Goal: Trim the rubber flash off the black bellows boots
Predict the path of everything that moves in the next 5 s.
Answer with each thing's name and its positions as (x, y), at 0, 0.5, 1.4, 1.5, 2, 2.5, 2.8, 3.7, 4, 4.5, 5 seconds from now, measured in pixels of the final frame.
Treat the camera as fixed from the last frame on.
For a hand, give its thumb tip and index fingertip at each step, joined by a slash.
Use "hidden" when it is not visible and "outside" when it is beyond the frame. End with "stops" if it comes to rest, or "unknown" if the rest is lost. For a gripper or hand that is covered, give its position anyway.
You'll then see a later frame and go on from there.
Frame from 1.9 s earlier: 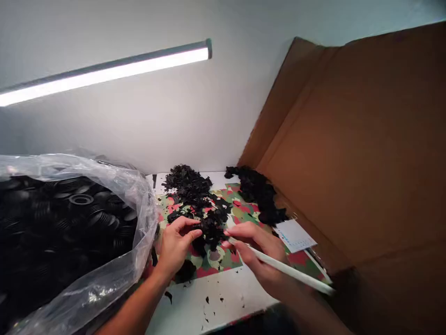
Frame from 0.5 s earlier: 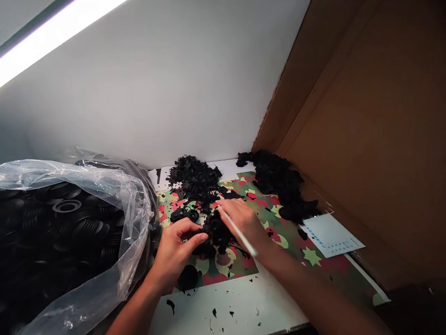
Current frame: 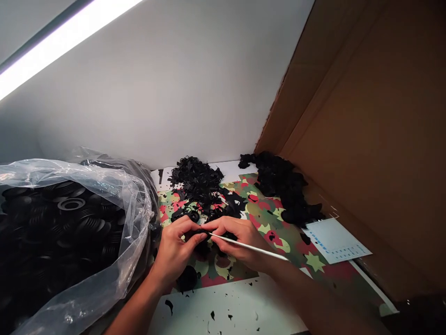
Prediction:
white-handled trimming knife: (247, 247) (238, 251) (257, 228) (250, 240) (244, 252) (243, 254) (238, 276) (251, 222) (255, 245) (248, 263) (242, 270)
left hand: (204, 231)/(204, 237) (200, 230)/(201, 238) (203, 234)/(202, 234) (203, 233)/(202, 235) (202, 234)/(203, 239) (201, 236)/(201, 242) (202, 235)/(201, 241) (204, 232)/(200, 223) (203, 233)/(199, 236) (203, 235)/(202, 241) (206, 237)/(203, 240)
right hand: (214, 237)/(213, 245) (207, 235)/(203, 241) (217, 215)/(222, 224) (213, 227)/(217, 231) (209, 242)/(207, 245) (209, 243)/(208, 247) (208, 237)/(202, 243) (217, 216)/(220, 227) (215, 232)/(214, 240) (209, 243)/(205, 250) (212, 235)/(204, 242)

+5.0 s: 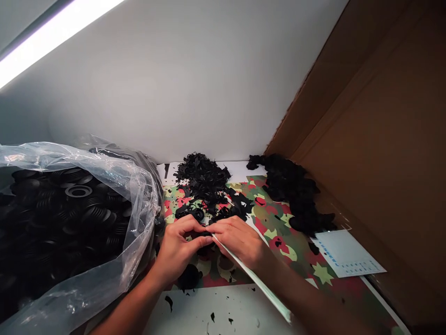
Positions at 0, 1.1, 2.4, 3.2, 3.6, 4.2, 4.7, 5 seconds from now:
white-handled trimming knife: (250, 274) (249, 270) (236, 229) (274, 220) (257, 242) (242, 270) (262, 219) (259, 241)
black rubber bellows boot: (201, 236) (202, 233) (209, 224) (209, 224) (205, 220) (207, 222) stops
left hand: (211, 235)/(208, 239) (213, 235)/(207, 234) (208, 226)/(208, 217) (206, 220)/(204, 217) (206, 222)/(198, 217) (210, 225)/(201, 219) (210, 230)/(206, 223) (209, 234)/(201, 202)
right hand: (219, 234)/(210, 241) (219, 232)/(210, 239) (209, 232)/(213, 244) (252, 205)/(226, 217) (218, 229)/(218, 235) (217, 227)/(209, 233) (229, 209)/(239, 221) (223, 226)/(226, 236)

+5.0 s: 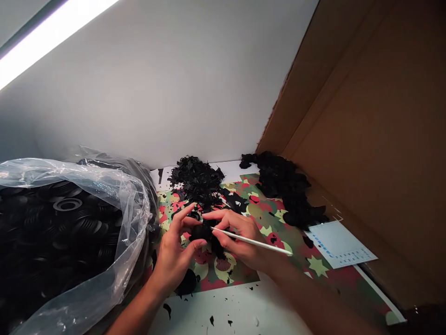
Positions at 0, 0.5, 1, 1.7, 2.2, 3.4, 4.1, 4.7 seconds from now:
white-handled trimming knife: (251, 242) (223, 264) (227, 216) (230, 211) (240, 236) (255, 223) (281, 237) (260, 259)
black rubber bellows boot: (201, 230) (200, 235) (207, 221) (199, 222) (201, 221) (196, 220) (201, 220) (202, 220)
left hand: (203, 238)/(194, 207) (202, 237)/(192, 208) (212, 224)/(206, 200) (204, 226)/(185, 202) (201, 224)/(197, 213) (186, 213)/(195, 214) (200, 233)/(198, 206) (202, 230)/(199, 207)
right hand: (216, 230)/(220, 239) (203, 232)/(197, 231) (216, 216)/(216, 217) (218, 205)/(220, 208) (208, 216)/(213, 233) (231, 200)/(223, 215) (248, 219)/(218, 226) (210, 236)/(212, 243)

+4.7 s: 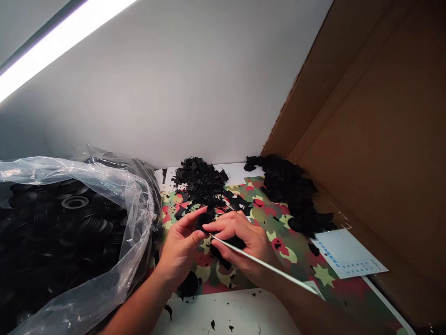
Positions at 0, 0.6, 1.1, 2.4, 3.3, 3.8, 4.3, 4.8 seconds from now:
white-handled trimming knife: (265, 265) (255, 267) (262, 246) (269, 218) (267, 232) (231, 264) (235, 269) (225, 256)
black rubber bellows boot: (206, 221) (203, 221) (203, 223) hidden (73, 249) stops
black rubber bellows boot: (188, 285) (188, 285) (188, 285) (188, 285) (208, 228) (205, 233) (203, 238) (212, 239)
right hand: (215, 239)/(217, 246) (226, 221)/(219, 229) (215, 235)/(220, 244) (234, 201)/(240, 210) (229, 210)/(233, 218) (208, 233)/(206, 232) (208, 231)/(209, 236) (219, 234)/(221, 236)

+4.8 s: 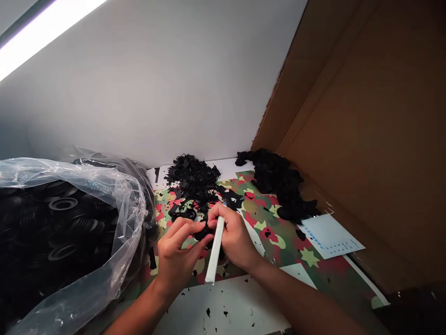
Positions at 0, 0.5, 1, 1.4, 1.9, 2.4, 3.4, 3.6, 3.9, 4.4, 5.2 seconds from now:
white-handled trimming knife: (216, 248) (234, 228) (230, 224) (240, 243) (223, 253) (223, 254) (219, 257) (221, 259) (220, 257) (224, 253) (226, 227)
black rubber bellows boot: (203, 232) (206, 232) (195, 230) (191, 225) (194, 229) (200, 224) (193, 230) (193, 231) (194, 230) (192, 227) (193, 236)
left hand: (210, 233)/(206, 228) (209, 240)/(207, 240) (206, 237)/(194, 227) (183, 222)/(195, 216) (187, 225)/(198, 219) (208, 239)/(195, 211) (196, 227)/(199, 225) (196, 228)/(198, 226) (197, 227)/(198, 225) (188, 223)/(192, 222) (194, 232)/(202, 234)
right hand: (210, 227)/(212, 229) (223, 195)/(225, 209) (214, 201)/(214, 208) (220, 204)/(215, 216) (202, 248)/(198, 231) (200, 222)/(204, 232) (203, 226)/(198, 224) (203, 225)/(200, 229) (205, 226)/(206, 234) (208, 228)/(203, 234) (221, 208)/(215, 213)

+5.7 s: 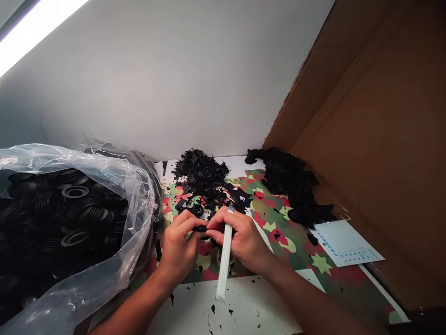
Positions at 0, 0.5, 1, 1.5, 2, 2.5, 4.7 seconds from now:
white-handled trimming knife: (225, 254) (226, 257) (223, 256) (246, 261) (247, 226) (260, 244) (261, 205)
left hand: (199, 227)/(209, 229) (196, 226)/(209, 229) (196, 227)/(210, 231) (202, 227)/(204, 221) (209, 228)/(206, 214) (209, 234)/(201, 230) unknown
right hand: (207, 229)/(209, 234) (208, 230)/(210, 236) (214, 230)/(211, 241) (219, 234)/(226, 236) (230, 199)/(224, 205) (215, 227)/(215, 225) (234, 196)/(235, 202)

